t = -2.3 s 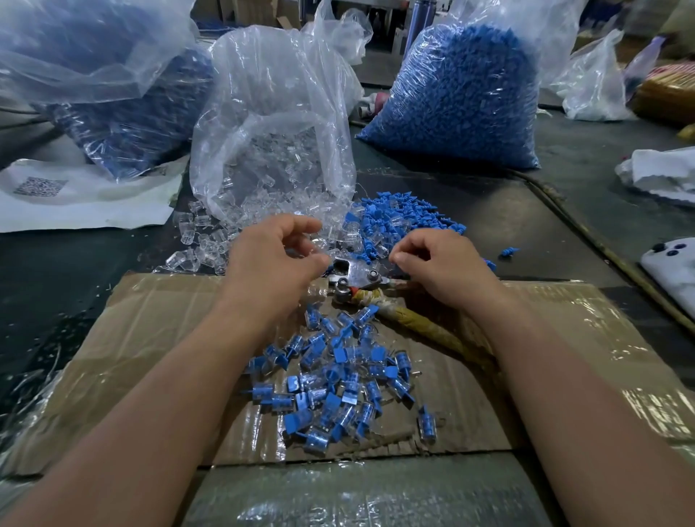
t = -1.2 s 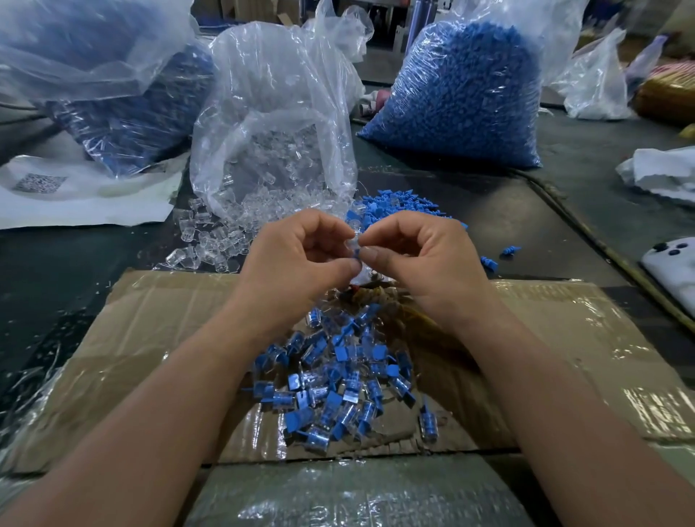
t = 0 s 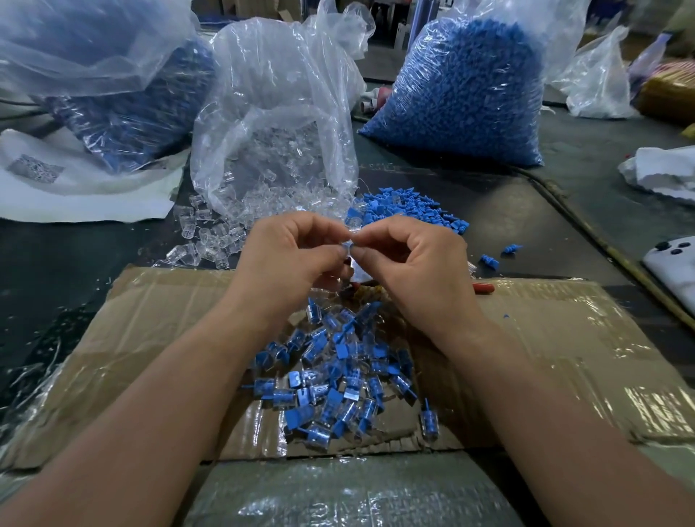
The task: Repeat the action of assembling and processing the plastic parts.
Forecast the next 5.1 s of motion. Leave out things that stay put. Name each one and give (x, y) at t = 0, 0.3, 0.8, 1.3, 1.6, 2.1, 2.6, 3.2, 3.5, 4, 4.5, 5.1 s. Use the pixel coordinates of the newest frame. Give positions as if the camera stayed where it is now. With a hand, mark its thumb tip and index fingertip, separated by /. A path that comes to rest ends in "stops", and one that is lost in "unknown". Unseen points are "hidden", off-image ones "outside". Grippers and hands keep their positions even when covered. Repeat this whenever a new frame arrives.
pliers with yellow taped handle: (364, 288) (364, 288) (364, 288) (364, 288) (364, 288) (364, 288) (388, 286) (386, 243) (385, 245) (381, 246) stops
small blue plastic plug: (350, 244) (345, 248) (356, 251) (358, 251) (360, 254) (334, 236) (331, 231) (326, 223) (327, 221) (324, 221) (321, 224) (309, 219)
clear plastic housing: (345, 244) (340, 247) (350, 251) (351, 251) (353, 253) (328, 237) (324, 232) (321, 225) (321, 223) (320, 223) (316, 225) (304, 221)
left hand: (347, 252)/(354, 243) (339, 249)/(341, 242) (351, 261)/(352, 251) (351, 262)/(357, 254) (356, 264)/(357, 260) (326, 242)/(329, 238) (323, 237)/(326, 234) (318, 226)/(324, 223) (320, 225)/(326, 223) (318, 227)/(325, 224) (313, 224)/(321, 221) (302, 221)/(307, 216)
right hand: (347, 247)/(345, 234) (338, 260)/(333, 234) (342, 263)/(346, 239) (342, 263)/(348, 238) (344, 262)/(344, 237) (380, 262)/(393, 246) (398, 308)/(402, 300) (388, 261)/(393, 258) (385, 264)/(387, 258) (381, 268)/(394, 267) (377, 269)/(389, 266) (393, 272)/(379, 256)

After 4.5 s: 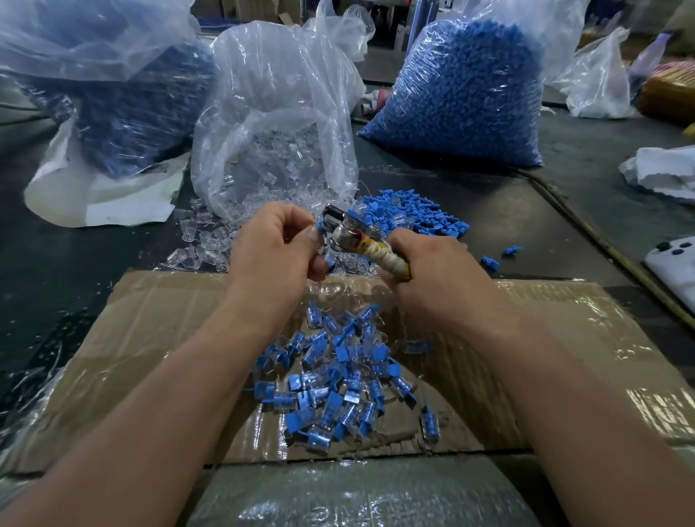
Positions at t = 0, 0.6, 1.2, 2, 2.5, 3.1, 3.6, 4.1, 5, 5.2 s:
pliers with yellow taped handle: (377, 250) (381, 251) (387, 283) (388, 294) stops
clear plastic housing: hidden hidden hidden hidden (325, 238) (332, 237) (332, 240) (332, 244) (337, 242) (338, 244)
left hand: (313, 227)/(321, 224) (302, 224)/(307, 219) (311, 227)/(311, 229) (304, 240)/(306, 229) (334, 250)/(331, 222) (339, 250)/(338, 228) (338, 254)/(339, 231) (334, 253)/(333, 236) stops
right hand: (377, 271)/(389, 269) (393, 274)/(379, 259) (372, 304)/(371, 263) (400, 259)/(388, 243) (396, 269)/(385, 254) (401, 234)/(398, 206) (410, 247)/(387, 242) (404, 254)/(390, 257) (406, 245)/(394, 242) (398, 261)/(389, 269)

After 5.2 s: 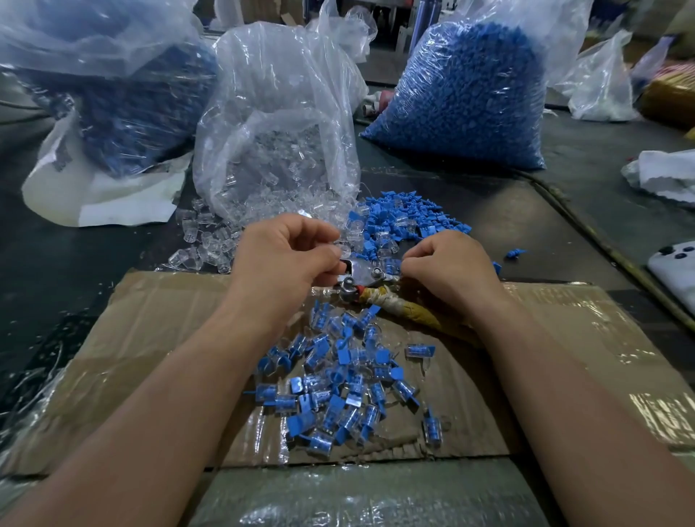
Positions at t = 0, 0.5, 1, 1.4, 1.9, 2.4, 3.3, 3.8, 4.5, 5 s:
pliers with yellow taped handle: (391, 298) (391, 298) (391, 298) (391, 298) (391, 298) (391, 298) (391, 298) (391, 298) (395, 299) (392, 281)
small blue plastic plug: hidden hidden (382, 235) (359, 254) (358, 252) (356, 245) (358, 248) (359, 252) (340, 232) (338, 230)
clear plastic housing: (341, 246) (344, 250) (344, 248) (350, 253) (349, 254) (349, 246) (352, 247) (352, 250) (334, 233) (332, 231)
left hand: (338, 253)/(340, 241) (341, 254)/(343, 244) (340, 247)/(339, 245) (352, 263)/(351, 248) (352, 262)/(359, 249) (357, 258)/(350, 245) (350, 251)/(353, 249) (359, 260)/(356, 251) (335, 237)/(337, 233) (335, 236)/(336, 232)
right hand: (400, 263)/(391, 271) (410, 258)/(406, 276) (385, 227)/(385, 237) (357, 260)/(369, 261) (349, 257)/(363, 258) (345, 251)/(344, 226) (347, 259)/(351, 226) (347, 262)/(347, 230) (411, 334)/(403, 274) (399, 285)/(400, 278)

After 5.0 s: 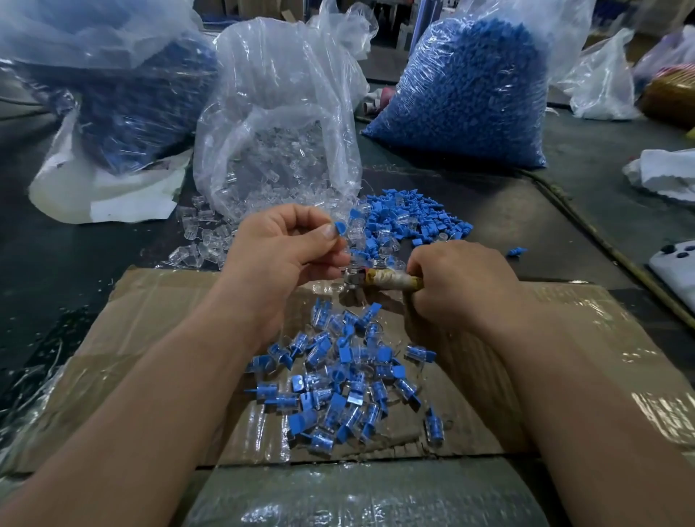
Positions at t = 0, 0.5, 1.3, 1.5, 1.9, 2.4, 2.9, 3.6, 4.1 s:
pliers with yellow taped handle: (393, 279) (408, 231) (388, 246) (387, 246) (390, 272) (387, 291) (379, 288) (382, 294) (382, 294)
small blue plastic plug: (340, 227) (335, 222) (333, 220) (330, 218) (323, 228) hidden hidden hidden hidden
clear plastic housing: (333, 228) (329, 223) (327, 223) (325, 220) (318, 226) hidden hidden hidden hidden
left hand: (336, 234)/(338, 229) (328, 228)/(331, 223) (326, 225)/(331, 220) (322, 225)/(329, 220) (318, 227)/(319, 222) (289, 231)/(294, 219) (309, 241)/(312, 240) (328, 249)/(332, 237) (330, 245)/(342, 225)
right hand: (400, 283)/(401, 276) (402, 246)/(408, 244) (383, 260)/(400, 266) (383, 262)/(401, 268) (396, 284)/(388, 270) (370, 317)/(379, 253) (373, 278)/(379, 257) (385, 249)/(357, 224) (397, 224)/(382, 215)

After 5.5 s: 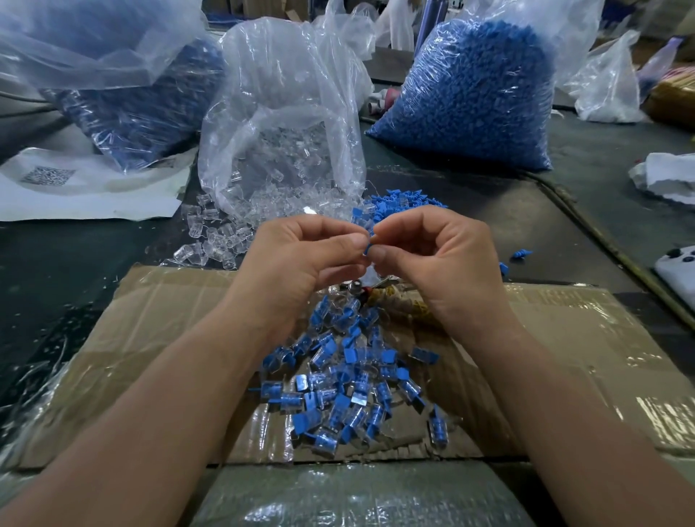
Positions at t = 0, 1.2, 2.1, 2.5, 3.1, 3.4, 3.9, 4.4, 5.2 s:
pliers with yellow taped handle: (393, 296) (393, 296) (393, 296) (393, 296) (400, 271) (406, 234) (396, 247) stops
small blue plastic plug: (369, 241) (366, 244) (367, 250) (344, 228) (341, 225) (342, 223) (340, 221) (339, 219) (327, 215)
clear plastic housing: (364, 239) (357, 244) (360, 249) (338, 229) (335, 226) (335, 224) (334, 223) (333, 221) (322, 217)
left hand: (368, 249)/(372, 243) (354, 247)/(357, 242) (366, 259)/(361, 247) (339, 237)/(340, 232) (337, 233)/(337, 227) (337, 231)/(337, 224) (336, 228)/(337, 223) (335, 230)/(337, 222) (322, 219)/(323, 215)
right hand: (359, 254)/(368, 236) (351, 258)/(353, 233) (351, 263)/(354, 228) (405, 295)/(396, 250) (413, 283)/(407, 272) (398, 255)/(409, 250) (385, 270)/(395, 263) (386, 265)/(398, 264) (393, 270)/(392, 258)

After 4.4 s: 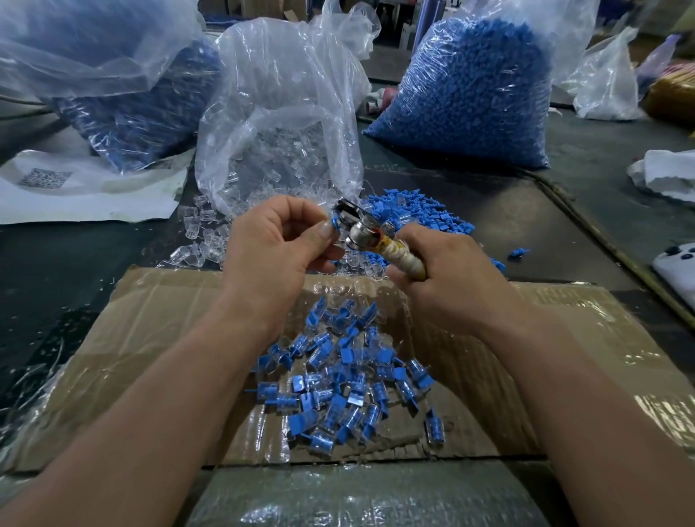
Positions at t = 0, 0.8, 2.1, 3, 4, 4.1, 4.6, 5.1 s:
pliers with yellow taped handle: (391, 249) (391, 250) (393, 297) (398, 302) stops
small blue plastic plug: hidden hidden hidden hidden hidden (381, 259) (370, 235) (362, 245)
clear plastic housing: hidden hidden hidden (327, 247) (342, 243) (342, 243) (352, 245) (352, 248)
left hand: (331, 230)/(333, 223) (318, 219)/(319, 215) (340, 269)/(335, 248) (326, 247)/(333, 231) (341, 245)/(343, 235) (343, 244)/(345, 234) (349, 248)/(349, 246) (361, 257)/(360, 244)
right hand: (383, 265)/(394, 264) (390, 270)/(389, 257) (387, 338)/(383, 264) (409, 241)/(413, 254) (376, 253)/(369, 255) (381, 255)/(370, 248) (367, 238)/(374, 217) (351, 255)/(362, 243)

